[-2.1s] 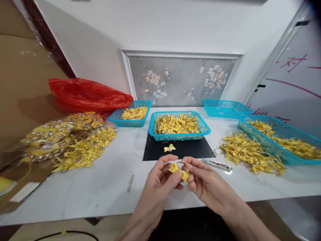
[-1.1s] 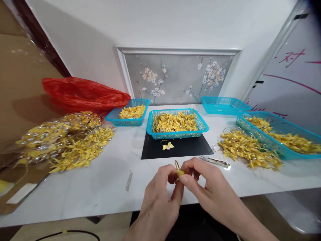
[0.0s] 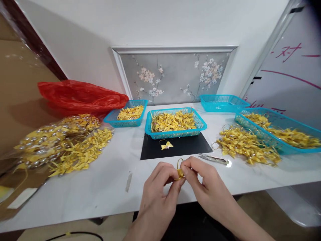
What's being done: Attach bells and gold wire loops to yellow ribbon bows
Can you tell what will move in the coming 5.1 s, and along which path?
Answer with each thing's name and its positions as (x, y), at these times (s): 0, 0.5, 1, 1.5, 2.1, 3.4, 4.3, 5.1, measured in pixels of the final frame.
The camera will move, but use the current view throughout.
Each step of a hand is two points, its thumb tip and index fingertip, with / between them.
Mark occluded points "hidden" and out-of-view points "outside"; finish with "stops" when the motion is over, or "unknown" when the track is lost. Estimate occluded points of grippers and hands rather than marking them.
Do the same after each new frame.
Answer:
yellow ribbon bow with bell and gold loop: (181, 173) (179, 174) (184, 179) (185, 181) (180, 176) (183, 176) (184, 175) (182, 174)
left hand: (180, 176)/(181, 186) (181, 173)/(179, 177) (185, 178)/(183, 182) (175, 172)/(181, 180) (178, 170)/(176, 179) (181, 176)/(188, 178) (185, 179)/(190, 175) (182, 177)/(177, 167)
right hand: (183, 167)/(184, 180) (182, 168)/(182, 181) (188, 171)/(185, 184) (188, 168)/(188, 181) (187, 162)/(184, 169) (186, 168)/(187, 176) (185, 169)/(187, 181) (189, 167)/(185, 177)

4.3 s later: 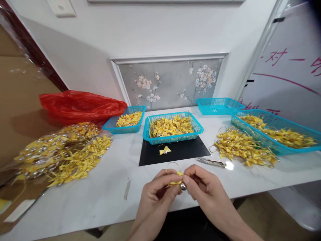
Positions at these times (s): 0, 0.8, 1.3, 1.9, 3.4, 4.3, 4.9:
yellow ribbon bow with bell and gold loop: (181, 181) (179, 179) (181, 186) (179, 188) (182, 189) (184, 189) (179, 187)
left hand: (182, 184)/(186, 180) (179, 182)/(174, 173) (181, 188)/(185, 178) (180, 191)/(188, 188) (170, 171)/(169, 165) (183, 188)/(177, 170) (179, 180)/(181, 192)
right hand: (182, 174)/(184, 187) (186, 173)/(183, 182) (183, 179)/(186, 199) (181, 185)/(183, 198) (183, 176)/(188, 192) (190, 177)/(194, 193) (185, 182)/(183, 183)

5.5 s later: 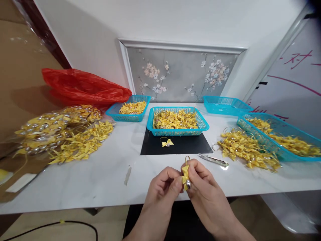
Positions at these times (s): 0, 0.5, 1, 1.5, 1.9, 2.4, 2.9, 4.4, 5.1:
yellow ribbon bow with bell and gold loop: (186, 178) (184, 178) (183, 179) (184, 178) (184, 182) (183, 184) (189, 181) (186, 176) (188, 184)
left hand: (182, 176)/(181, 192) (183, 176)/(182, 191) (181, 169)/(177, 174) (179, 178)/(177, 174) (181, 174)/(181, 188) (180, 175)/(178, 179) (187, 185)/(187, 192) (184, 174)/(183, 174) (189, 190)/(189, 181)
right hand: (190, 164)/(192, 181) (184, 167)/(186, 184) (196, 160)/(191, 168) (187, 173)/(189, 184) (190, 177)/(189, 188) (187, 178)/(189, 191) (189, 170)/(188, 183) (188, 182)/(189, 193) (191, 178)/(191, 191)

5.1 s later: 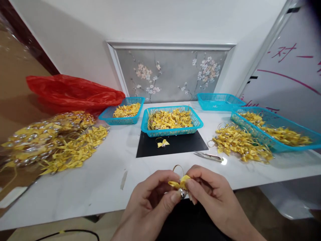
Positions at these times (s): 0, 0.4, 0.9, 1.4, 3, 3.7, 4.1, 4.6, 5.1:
yellow ribbon bow with bell and gold loop: (181, 185) (183, 187) (184, 187) (184, 184) (183, 188) (185, 187) (184, 188) (183, 181) (177, 180)
left hand: (182, 191)/(182, 182) (185, 200)/(185, 188) (177, 197)/(186, 191) (178, 186)/(180, 188) (174, 200)/(183, 196) (175, 210)/(185, 205) (178, 179)/(179, 183) (164, 168)/(169, 173) (176, 174)/(177, 189)
right hand: (184, 178)/(185, 191) (187, 180)/(187, 191) (188, 183)/(187, 195) (188, 182)/(187, 194) (195, 191)/(192, 195) (193, 182)/(191, 194) (190, 181)/(192, 198) (190, 174)/(191, 190) (192, 171)/(187, 169)

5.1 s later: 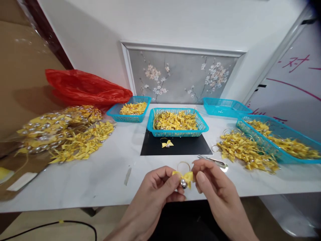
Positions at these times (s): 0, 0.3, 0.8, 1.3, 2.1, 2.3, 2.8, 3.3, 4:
left hand: (183, 173)/(182, 187) (187, 176)/(184, 186) (188, 176)/(186, 182) (188, 170)/(181, 185) (182, 178)/(187, 180) (186, 181)/(183, 185) (181, 178)/(180, 180) (183, 183)/(179, 180) (181, 192)/(176, 174)
right hand: (199, 172)/(193, 169) (187, 173)/(186, 178) (185, 167)/(189, 179) (186, 163)/(189, 176) (189, 176)/(184, 179) (186, 178)/(181, 181) (186, 174)/(186, 183) (184, 177)/(186, 186) (187, 173)/(189, 180)

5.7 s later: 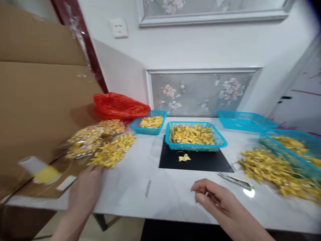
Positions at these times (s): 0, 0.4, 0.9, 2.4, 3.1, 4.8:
yellow ribbon bow with bell and gold loop: hidden hidden hidden (217, 187) (219, 189) (92, 171)
right hand: (198, 193)/(194, 196) (211, 136)/(210, 135) (204, 128)/(204, 126) (222, 177)/(223, 192) (223, 177)/(224, 196) (199, 195)/(196, 201)

